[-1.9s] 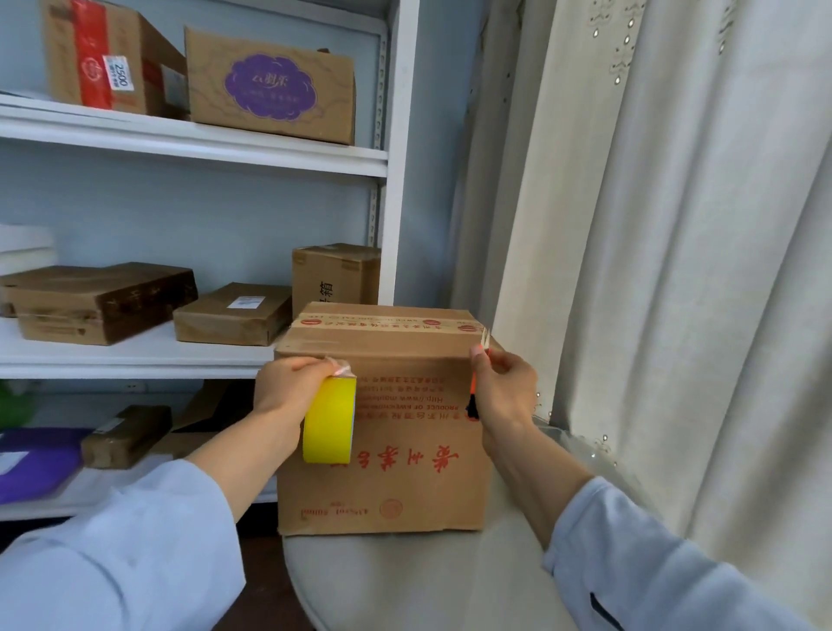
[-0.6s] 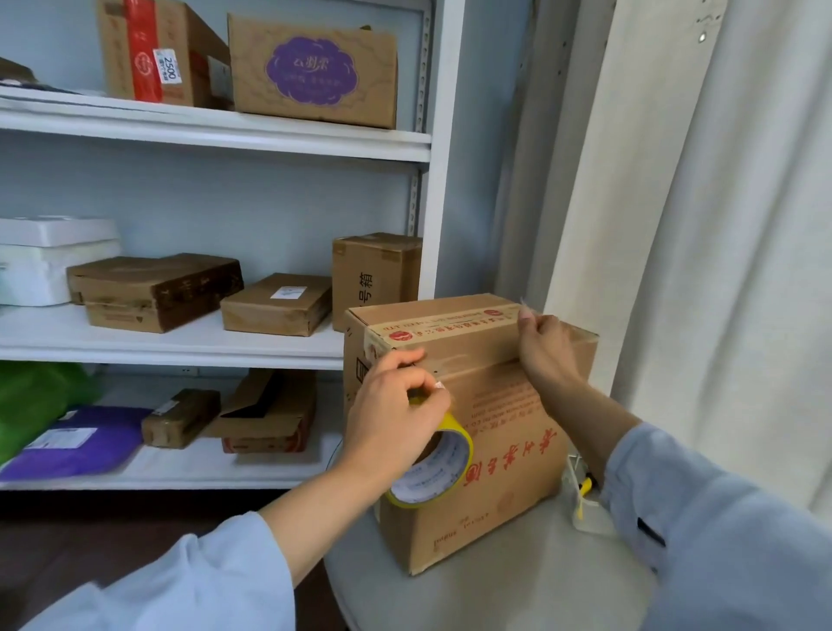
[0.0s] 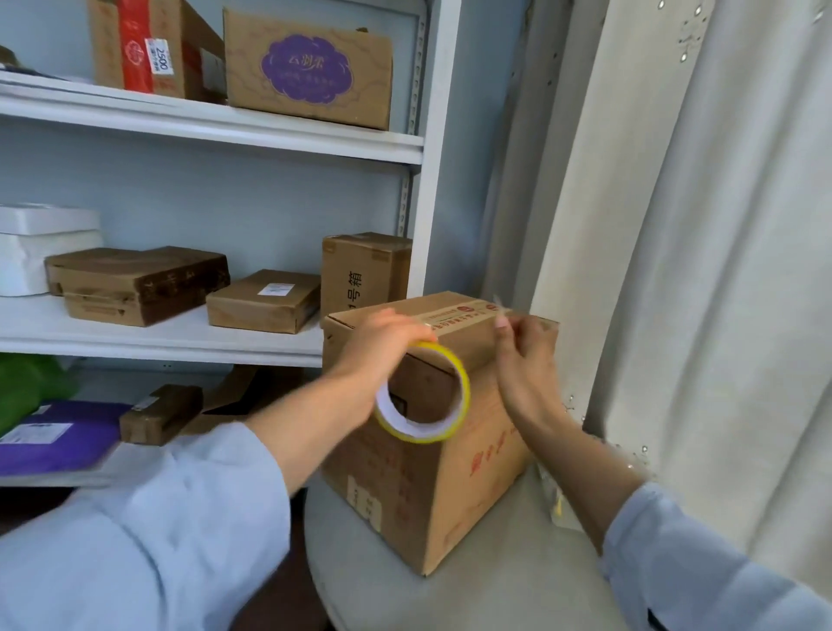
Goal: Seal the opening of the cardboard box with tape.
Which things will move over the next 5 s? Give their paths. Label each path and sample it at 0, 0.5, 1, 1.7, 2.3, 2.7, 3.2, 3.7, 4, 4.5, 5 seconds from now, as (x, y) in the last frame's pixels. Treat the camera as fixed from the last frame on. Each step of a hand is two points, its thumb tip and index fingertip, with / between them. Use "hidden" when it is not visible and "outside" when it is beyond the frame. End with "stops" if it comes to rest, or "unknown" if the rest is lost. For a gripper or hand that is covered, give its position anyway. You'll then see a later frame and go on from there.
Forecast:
large cardboard box with red print: (435, 423) (427, 418) (429, 414) (463, 424) stops
yellow tape roll: (421, 392) (405, 356) (357, 353) (449, 432) (501, 452) (491, 442) (498, 444) (506, 437) (511, 437) (534, 441) (520, 472)
orange and black snips: (501, 312) (478, 359) (468, 372) (586, 347) (532, 359) (490, 328) (484, 341) stops
left hand: (435, 331)/(444, 330) (405, 301)/(411, 310) (365, 309)/(366, 318) (456, 368)/(465, 378) (520, 416)/(525, 399) (515, 403)/(520, 390) (519, 402)/(519, 387) (525, 388)/(516, 371) (537, 390)/(525, 371) (564, 397)/(551, 393) (556, 414)/(546, 416)
right hand: (504, 313)/(496, 322) (465, 354)/(468, 362) (447, 363)/(459, 357) (579, 349)/(580, 384) (530, 360)/(523, 383) (476, 334)/(477, 314) (495, 384)/(491, 381) (502, 353)/(496, 344) (522, 366)/(526, 364) (534, 369)/(536, 375) (537, 361)/(540, 370)

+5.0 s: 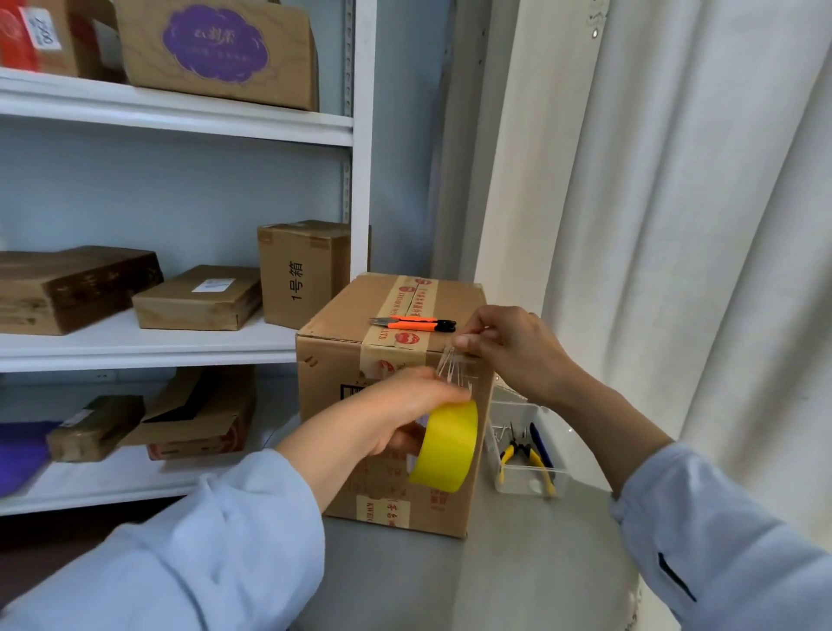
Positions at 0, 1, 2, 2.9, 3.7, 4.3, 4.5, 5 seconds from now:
yellow tape roll: (443, 445) (464, 427) (462, 425) (460, 427) (461, 425) (446, 431) (452, 420) (452, 429)
orange and black snips: (413, 324) (413, 324) (413, 324) (413, 324) (413, 324) (442, 311) (511, 331) (545, 378)
left hand: (474, 386)/(468, 389) (483, 353)/(494, 369) (481, 355)/(492, 371) (480, 355)/(492, 372) (477, 359)/(488, 372) (465, 367)/(475, 375) (471, 356)/(474, 363) (472, 365)/(482, 378)
right hand: (455, 336)/(459, 344) (476, 331)/(476, 328) (469, 335)/(471, 337) (456, 331)/(468, 337) (482, 342)/(469, 332) (424, 305)/(432, 317) (491, 321)/(481, 345) (516, 353)/(513, 402)

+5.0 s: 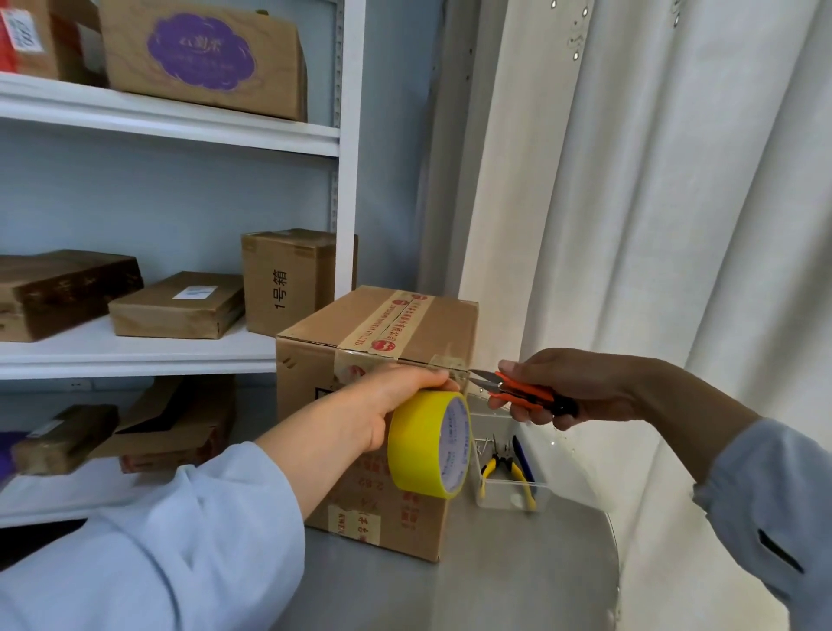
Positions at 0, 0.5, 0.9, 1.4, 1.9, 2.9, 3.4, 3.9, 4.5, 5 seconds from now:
large cardboard box with red print: (374, 416) (374, 416) (374, 416) (374, 416) (374, 416) (384, 412) (365, 415) (327, 418) stops
yellow tape roll: (429, 444) (429, 445) (425, 446) (423, 446) (389, 456) (310, 497) (305, 446) (376, 431) (399, 429) (385, 431)
orange and black snips: (523, 392) (506, 382) (493, 376) (471, 334) (442, 349) (442, 294) (436, 313) (393, 309) (386, 331) (386, 331)
left hand: (450, 378)/(459, 392) (447, 379)/(456, 391) (447, 378)/(454, 390) (439, 372)/(451, 391) (421, 379)/(427, 403) (333, 396)/(336, 443) (344, 367)/(339, 411) (392, 342)/(396, 382) (424, 355)/(431, 372) (418, 398)/(418, 373)
right hand: (494, 367)/(491, 416) (477, 359)/(478, 406) (458, 359)/(468, 395) (460, 327)/(474, 357) (425, 354)/(427, 347) (441, 294)/(444, 308) (436, 311)/(439, 326) (391, 311)/(392, 305) (417, 297)/(410, 332) (382, 351)/(392, 350)

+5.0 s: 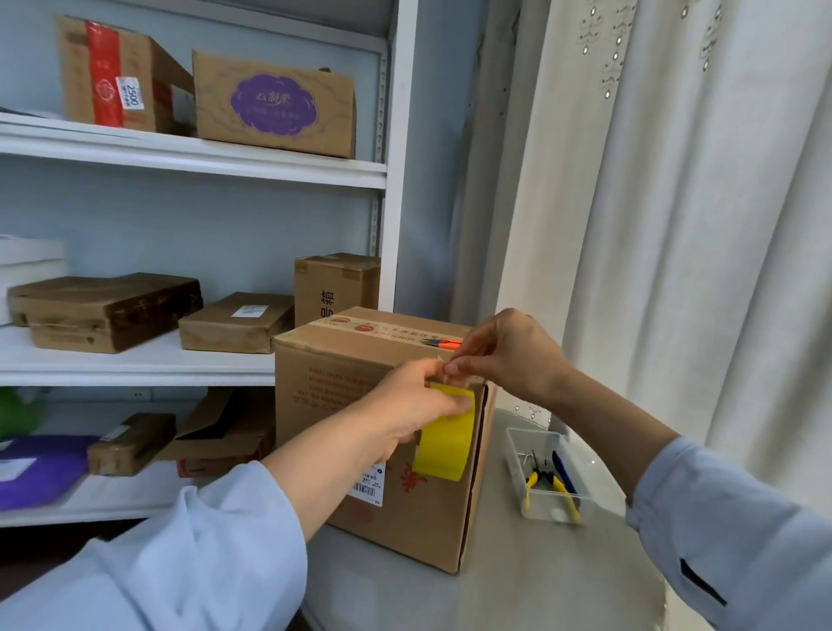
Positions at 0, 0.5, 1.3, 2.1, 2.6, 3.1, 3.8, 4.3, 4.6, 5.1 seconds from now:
yellow tape roll: (445, 432) (440, 432) (437, 445) (443, 441) (442, 444) stops
orange and black snips: (445, 343) (445, 343) (445, 343) (445, 343) (445, 343) (445, 343) (445, 343) (482, 358) (531, 375) (526, 403)
left hand: (474, 403)/(473, 381) (468, 395)/(463, 379) (473, 382)/(469, 389) (466, 387)/(470, 400) (465, 386)/(467, 402) (463, 385)/(468, 402) (463, 386)/(467, 402) (461, 388)/(466, 404) (473, 388)/(465, 403) (468, 402)/(471, 417)
right hand: (441, 362)/(448, 361) (442, 365)/(446, 369) (453, 338)/(457, 340) (459, 365)/(463, 367) (461, 371)/(466, 350) (463, 367)/(474, 374) (464, 349)/(483, 353) (447, 349)/(457, 349) (501, 356)/(495, 393) (500, 386)/(495, 424)

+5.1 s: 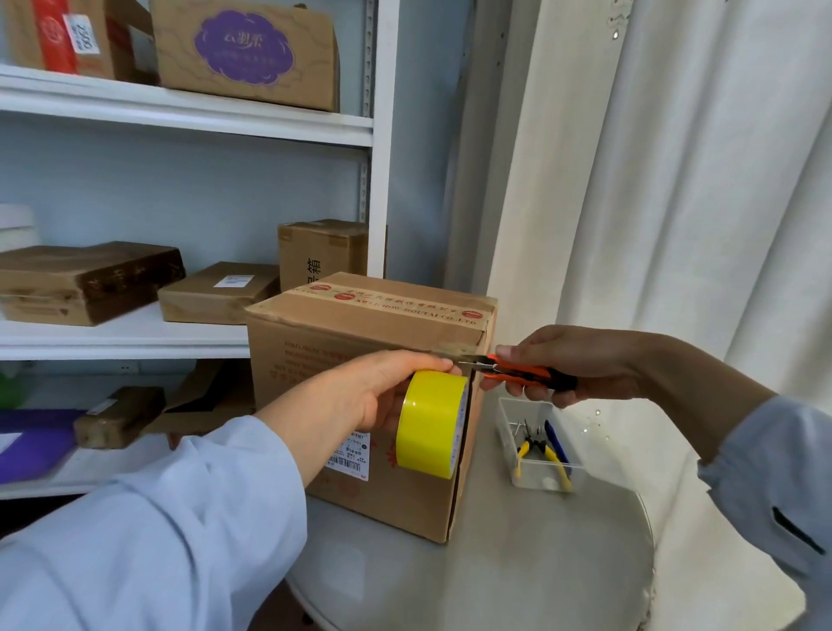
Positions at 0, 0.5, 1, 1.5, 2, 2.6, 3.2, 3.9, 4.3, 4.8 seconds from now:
large cardboard box with red print: (370, 399) (370, 399) (370, 399) (370, 399) (364, 400) (348, 370) stops
yellow tape roll: (432, 423) (432, 421) (431, 421) (402, 463) (392, 466) (451, 476) (480, 489) (459, 459) (485, 463) (506, 438)
orange and black snips: (517, 372) (503, 364) (469, 306) (438, 324) (421, 322) (419, 310) stops
left hand: (457, 372)/(459, 388) (458, 370)/(452, 382) (456, 365)/(455, 378) (417, 403)/(426, 413) (427, 382)/(432, 411) (463, 391)/(470, 418) (483, 435)/(484, 434) (455, 427)/(450, 406) (478, 415)/(471, 419) (485, 393)/(487, 401)
right hand: (491, 355)/(485, 395) (472, 350)/(473, 384) (460, 290)/(464, 325) (432, 311)/(436, 334) (420, 313)/(420, 307) (470, 323)/(477, 364) (480, 415)/(478, 418) (455, 408)/(457, 408) (479, 406)/(471, 408) (509, 397)/(509, 404)

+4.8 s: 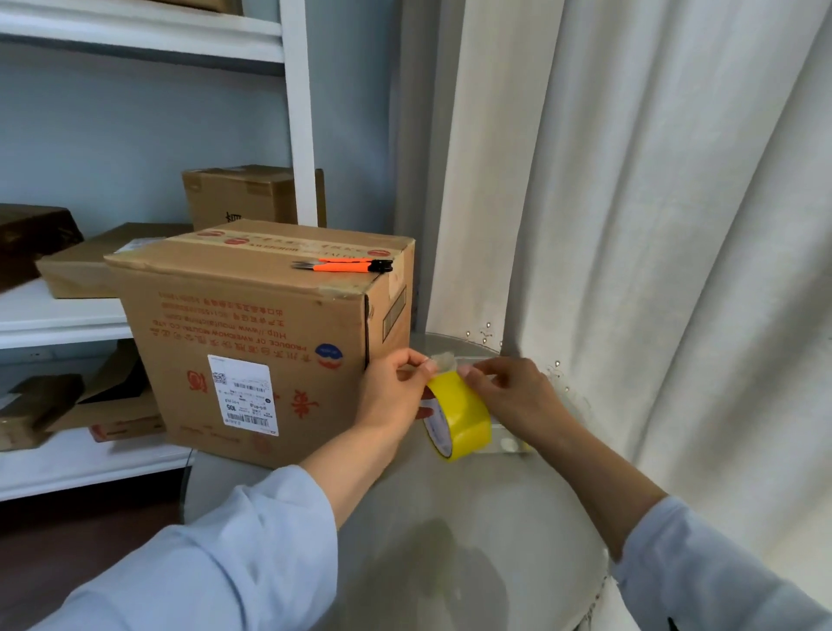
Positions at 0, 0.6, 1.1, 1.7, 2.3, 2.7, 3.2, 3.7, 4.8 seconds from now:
yellow tape roll: (455, 412) (500, 362) (487, 390) (480, 421) (460, 414) (472, 416) stops
orange and black snips: (343, 265) (343, 265) (343, 265) (343, 265) (343, 265) (343, 265) (326, 268) (498, 389) (487, 458)
clear plastic toolbox with lid: (501, 429) (501, 429) (491, 402) (477, 437) (475, 442) (480, 446) (480, 446) (480, 446) (485, 440)
left hand: (431, 360)/(434, 369) (458, 373)/(459, 351) (460, 422)/(480, 417) (461, 470)/(457, 475) (441, 429)/(450, 420) (415, 421)/(436, 417) (421, 392)/(436, 390) (450, 407)/(471, 401) (467, 459)/(463, 404)
right hand: (459, 363)/(461, 370) (500, 336)/(490, 337) (492, 382)/(479, 369) (461, 428)/(448, 396) (461, 419)/(456, 372) (420, 240)/(414, 222) (329, 261)/(345, 259) (496, 377)/(508, 405) (590, 409)/(610, 402)

